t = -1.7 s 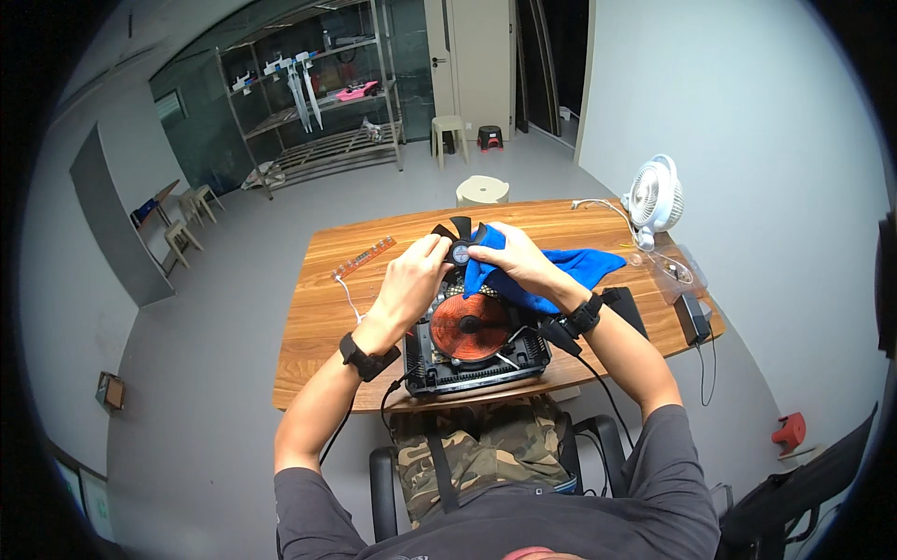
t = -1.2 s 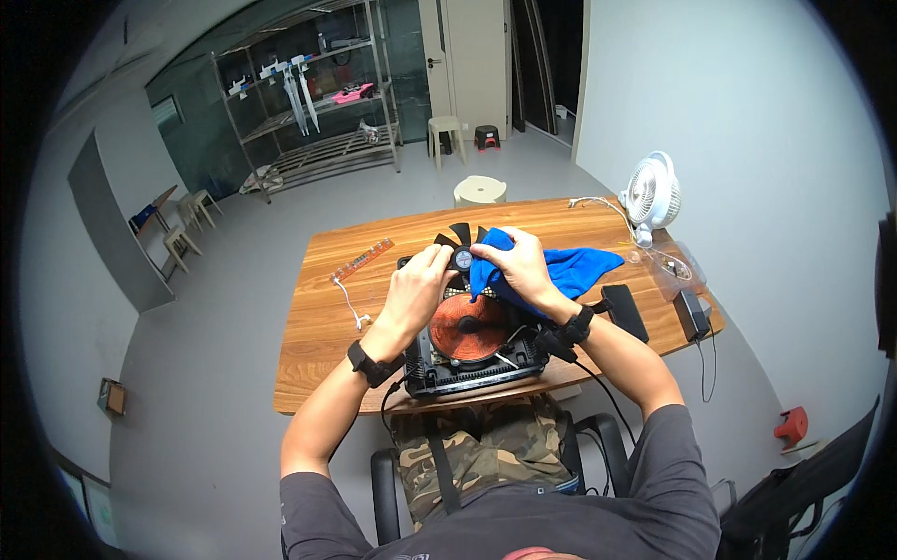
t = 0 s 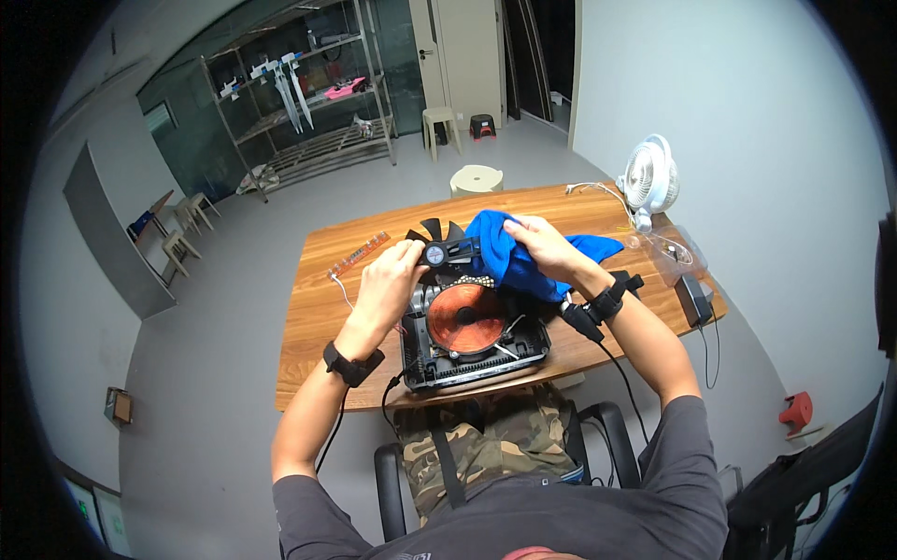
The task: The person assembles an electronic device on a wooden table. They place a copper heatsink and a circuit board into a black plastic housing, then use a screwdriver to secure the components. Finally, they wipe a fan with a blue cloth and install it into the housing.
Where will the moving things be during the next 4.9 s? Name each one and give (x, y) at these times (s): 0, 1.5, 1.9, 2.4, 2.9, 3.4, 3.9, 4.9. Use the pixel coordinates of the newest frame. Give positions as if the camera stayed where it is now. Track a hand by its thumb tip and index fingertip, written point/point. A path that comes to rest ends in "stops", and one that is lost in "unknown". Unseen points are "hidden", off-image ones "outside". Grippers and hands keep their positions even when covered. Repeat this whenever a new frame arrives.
black cooling fan: (436, 253) (461, 286) (463, 290) (464, 293) (465, 268) (453, 252) (437, 220) (432, 214)
blue cloth: (521, 260) (547, 260) (528, 260) (547, 262) (551, 257) (525, 263) (538, 264) (513, 264)
left hand: (424, 272)/(423, 249) (438, 291)/(452, 268) (437, 294)/(456, 269) (441, 291)/(455, 271) (439, 273)/(448, 251) (436, 273)/(434, 253) (453, 252)/(463, 253) (444, 242)/(450, 240)
right hand: (501, 223)/(485, 234) (473, 261)/(464, 249) (486, 213)/(482, 212) (465, 268)/(457, 259) (474, 228)/(475, 223) (496, 202)/(480, 211) (460, 241)/(449, 215) (470, 220)/(454, 219)

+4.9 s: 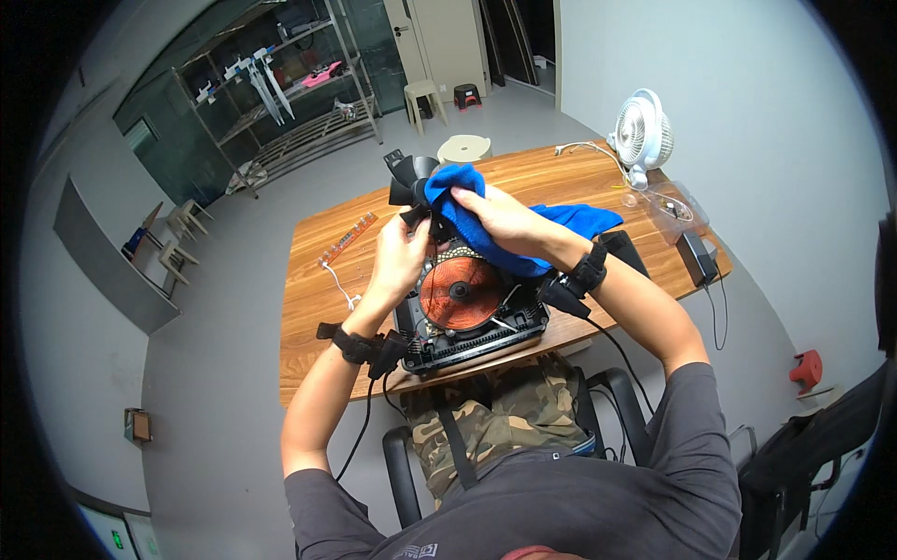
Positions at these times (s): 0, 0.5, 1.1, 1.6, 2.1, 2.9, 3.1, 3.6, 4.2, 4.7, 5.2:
black cooling fan: (415, 188) (422, 199) (425, 190) (424, 197) (398, 190) (409, 208) (406, 210) (408, 216) (433, 221) (453, 228) (460, 241)
blue cloth: (505, 232) (516, 243) (548, 227) (547, 226) (530, 244) (554, 224) (555, 224) (554, 196) (575, 207) stops
left hand: (430, 216)/(436, 213) (430, 222)/(439, 218) (435, 220)/(437, 216) (430, 224)/(427, 221) (408, 213)/(412, 207) (403, 234)/(401, 221) (400, 238)/(396, 225) (397, 243)/(391, 224) (417, 241)/(415, 217) (438, 246)/(434, 223) (442, 257)/(438, 239)
right hand: (454, 191)/(437, 191) (475, 209)/(463, 200) (467, 220)/(453, 191) (470, 217)/(464, 192) (486, 205)/(484, 183) (562, 214)/(555, 188) (544, 240)/(542, 209) (569, 193)/(565, 173) (498, 213)/(492, 197) (487, 225)/(483, 208) (494, 239)/(488, 223)

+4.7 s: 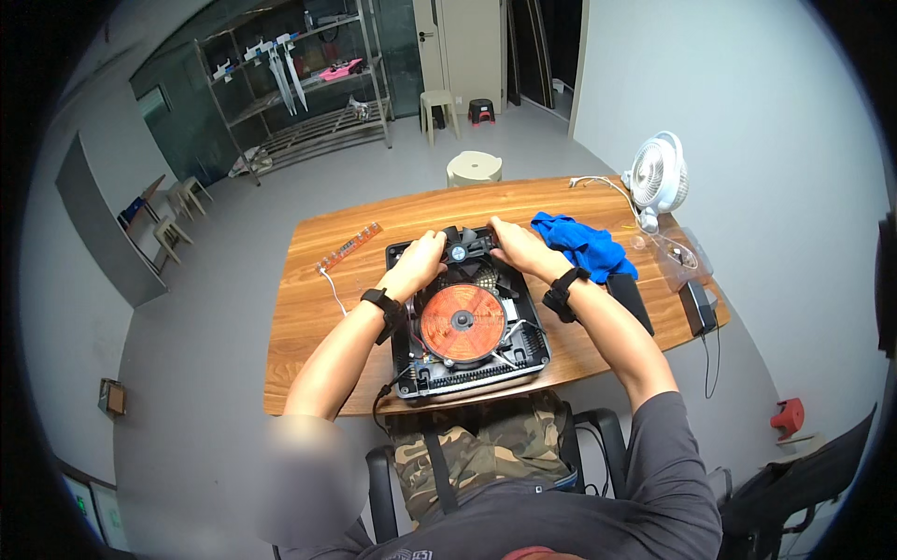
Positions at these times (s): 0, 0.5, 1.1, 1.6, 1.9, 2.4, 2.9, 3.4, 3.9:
black cooling fan: (460, 252) (466, 266) (468, 271) stops
left hand: (443, 268)/(441, 244) (445, 280)/(443, 261) (434, 285)/(439, 271) (426, 288)/(433, 270) (420, 288)/(434, 269) (433, 287)/(437, 271) (435, 288)/(437, 275) (425, 275)/(426, 269) (408, 301)/(411, 293)
right hand: (495, 253)/(493, 234) (500, 268)/(495, 251) (502, 276)/(497, 262) stops

